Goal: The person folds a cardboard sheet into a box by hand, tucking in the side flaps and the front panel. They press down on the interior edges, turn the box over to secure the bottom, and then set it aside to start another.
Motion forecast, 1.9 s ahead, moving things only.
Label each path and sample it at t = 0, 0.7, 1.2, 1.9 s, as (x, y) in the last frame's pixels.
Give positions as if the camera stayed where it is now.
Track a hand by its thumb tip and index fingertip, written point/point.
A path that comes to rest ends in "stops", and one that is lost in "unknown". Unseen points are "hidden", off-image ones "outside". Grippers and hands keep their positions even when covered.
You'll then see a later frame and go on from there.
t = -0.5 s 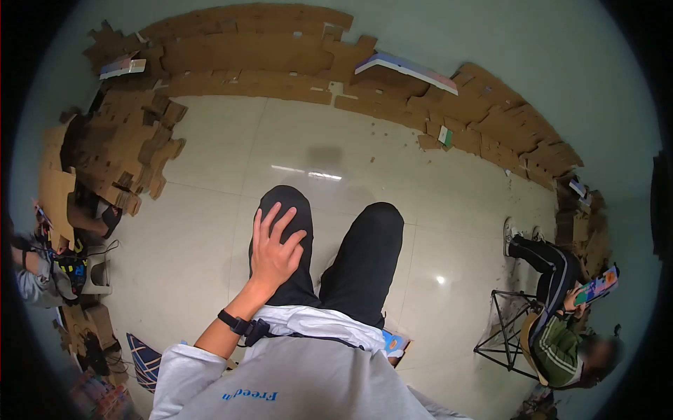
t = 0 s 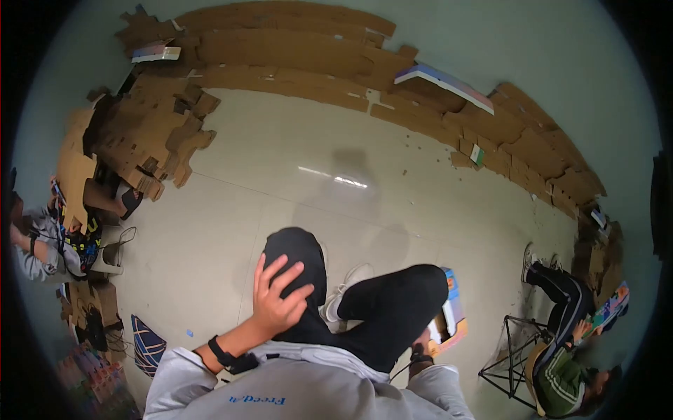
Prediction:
colorful folded cardboard box: (450, 313) (465, 302) (471, 298) (471, 298)
left hand: (301, 296)/(309, 288) (310, 325)/(319, 319) (277, 292)/(278, 280) (273, 332)/(278, 332)
right hand: (427, 315)/(412, 308) (449, 285)/(434, 281) (377, 329)/(371, 328) (380, 345)/(371, 350)

